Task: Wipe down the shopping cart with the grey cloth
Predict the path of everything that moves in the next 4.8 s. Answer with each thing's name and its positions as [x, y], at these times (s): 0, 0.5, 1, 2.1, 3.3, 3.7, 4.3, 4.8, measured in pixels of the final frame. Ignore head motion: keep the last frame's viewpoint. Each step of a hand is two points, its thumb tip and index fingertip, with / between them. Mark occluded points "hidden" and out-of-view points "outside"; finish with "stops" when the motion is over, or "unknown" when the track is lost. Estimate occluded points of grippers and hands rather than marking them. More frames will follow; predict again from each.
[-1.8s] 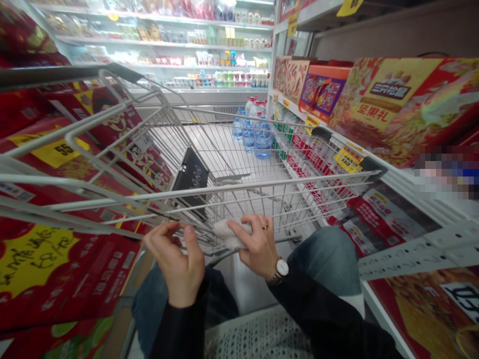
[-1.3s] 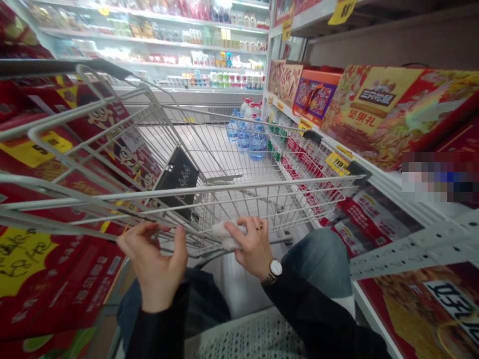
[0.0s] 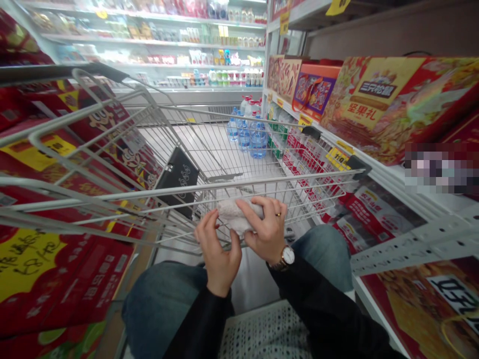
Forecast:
grey cloth: [237, 214] [239, 212] [240, 217] [240, 216] [238, 222] [246, 220] [249, 218] [246, 216]
wire shopping cart: [204, 183] [206, 182] [208, 182] [215, 177] stops
left hand: [231, 233]/[219, 215] [233, 231]/[232, 224] [230, 231]/[228, 228] [233, 232]/[226, 229] [221, 234]/[213, 233] [219, 234]/[210, 232] stops
right hand: [250, 226]/[237, 204] [255, 224]/[241, 203] [256, 228]/[243, 205] [258, 229]/[245, 205] [255, 235]/[242, 211] [261, 235]/[249, 210] [266, 233]/[254, 207] [263, 232]/[252, 207]

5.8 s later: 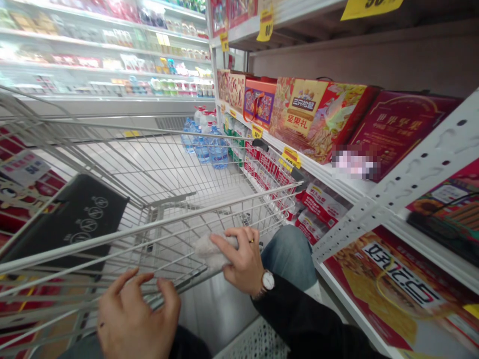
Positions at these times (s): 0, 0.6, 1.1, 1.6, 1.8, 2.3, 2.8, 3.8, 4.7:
grey cloth: [212, 249] [225, 236] [217, 235] [209, 242] [213, 256] [205, 261] [205, 261] [214, 257] [220, 248]
wire shopping cart: [153, 204] [159, 201] [162, 199] [161, 201] [159, 202] [156, 203] [156, 202] [153, 205] [153, 208]
left hand: [164, 283]/[150, 275] [224, 252]/[211, 232] [218, 255]/[207, 239] [209, 260]/[198, 245] [205, 262]/[195, 246] [198, 267]/[188, 251] stops
right hand: [231, 262]/[213, 239] [241, 247]/[227, 225] [237, 245]/[220, 223] [230, 251]/[213, 231] [229, 261]/[213, 240] [222, 267]/[205, 246] [223, 268]/[205, 246] [232, 264]/[214, 243] [241, 256]/[223, 235]

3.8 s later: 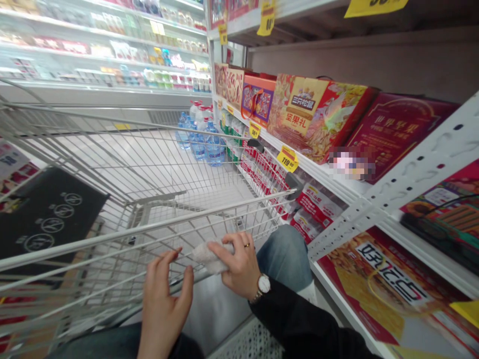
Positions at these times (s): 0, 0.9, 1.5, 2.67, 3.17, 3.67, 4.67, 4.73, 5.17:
grey cloth: [209, 257] [216, 248] [221, 252] [231, 242] [230, 244] [241, 243] [246, 238] stops
wire shopping cart: [144, 202] [144, 206] [146, 206] [142, 207] [141, 207] [144, 203] [153, 197] stops
left hand: [191, 268]/[182, 252] [189, 269]/[180, 254] [188, 270]/[179, 256] [183, 273]/[174, 259] [181, 275]/[172, 261] [190, 284]/[163, 266] [224, 258]/[219, 241] stops
right hand: [227, 264]/[209, 243] [237, 256]/[219, 234] [240, 260]/[221, 238] [249, 254]/[232, 231] [252, 253]/[234, 230] [259, 255]/[243, 231] [263, 250]/[250, 226] [262, 253]/[248, 229] [265, 249]/[251, 224]

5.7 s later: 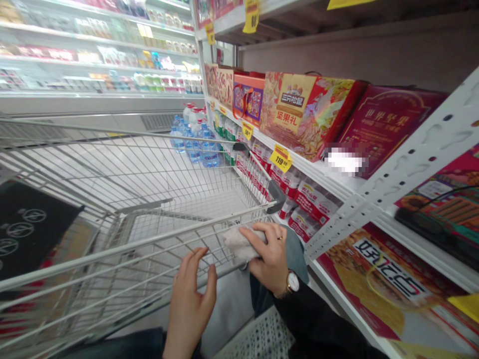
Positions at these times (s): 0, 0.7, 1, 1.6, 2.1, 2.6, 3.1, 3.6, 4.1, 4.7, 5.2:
grey cloth: [239, 244] [240, 252] [250, 240] [249, 246] [252, 245] [258, 241] [260, 240] [261, 240] [265, 238] [270, 239] [275, 231]
right hand: [258, 254]/[241, 232] [256, 260]/[240, 239] [265, 252]/[252, 230] [266, 254]/[252, 233] [267, 252]/[253, 234] [274, 250]/[260, 231] [274, 248]/[261, 230] [274, 247]/[262, 229] [277, 246]/[265, 227] [282, 244]/[270, 228] [287, 238]/[277, 222]

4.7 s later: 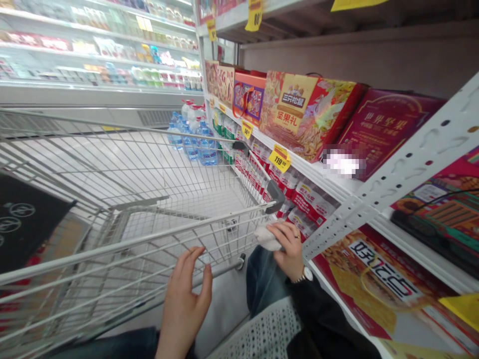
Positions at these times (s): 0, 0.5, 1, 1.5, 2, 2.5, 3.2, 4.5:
grey cloth: [267, 237] [273, 230] [273, 230] [268, 233] [260, 238] [253, 240] [247, 241] [240, 250]
right hand: [280, 243]/[268, 226] [285, 237]/[275, 220] [285, 239]/[275, 223] [282, 245]/[269, 226] [276, 247]/[263, 228] [272, 249]/[257, 229] [265, 252]/[251, 231] [257, 259]/[241, 238]

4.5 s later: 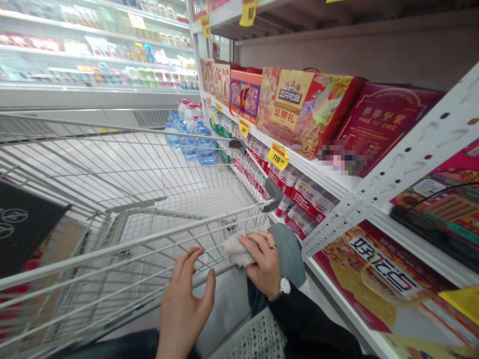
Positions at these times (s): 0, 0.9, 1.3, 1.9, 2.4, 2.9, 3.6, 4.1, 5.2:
grey cloth: [238, 250] [217, 259] [216, 254] [227, 248] [231, 240] [223, 237] [216, 235] [219, 238] [215, 254]
wire shopping cart: [127, 208] [126, 208] [127, 207] [135, 206] [139, 201] [140, 200] [139, 200] [129, 205] [129, 219]
left hand: [212, 269]/[203, 250] [211, 271]/[203, 252] [214, 270]/[203, 252] [231, 268]/[211, 239] [200, 263]/[190, 248] [183, 266]/[154, 252] [195, 262]/[172, 243] [203, 266]/[182, 243] [218, 273]/[198, 249]
right hand: [256, 258]/[239, 238] [238, 266]/[221, 248] [238, 263]/[221, 241] [246, 256]/[232, 235] [249, 249]/[234, 229] [242, 245]/[226, 225] [235, 244]/[218, 224] [237, 249]/[219, 228] [239, 256]/[218, 238]

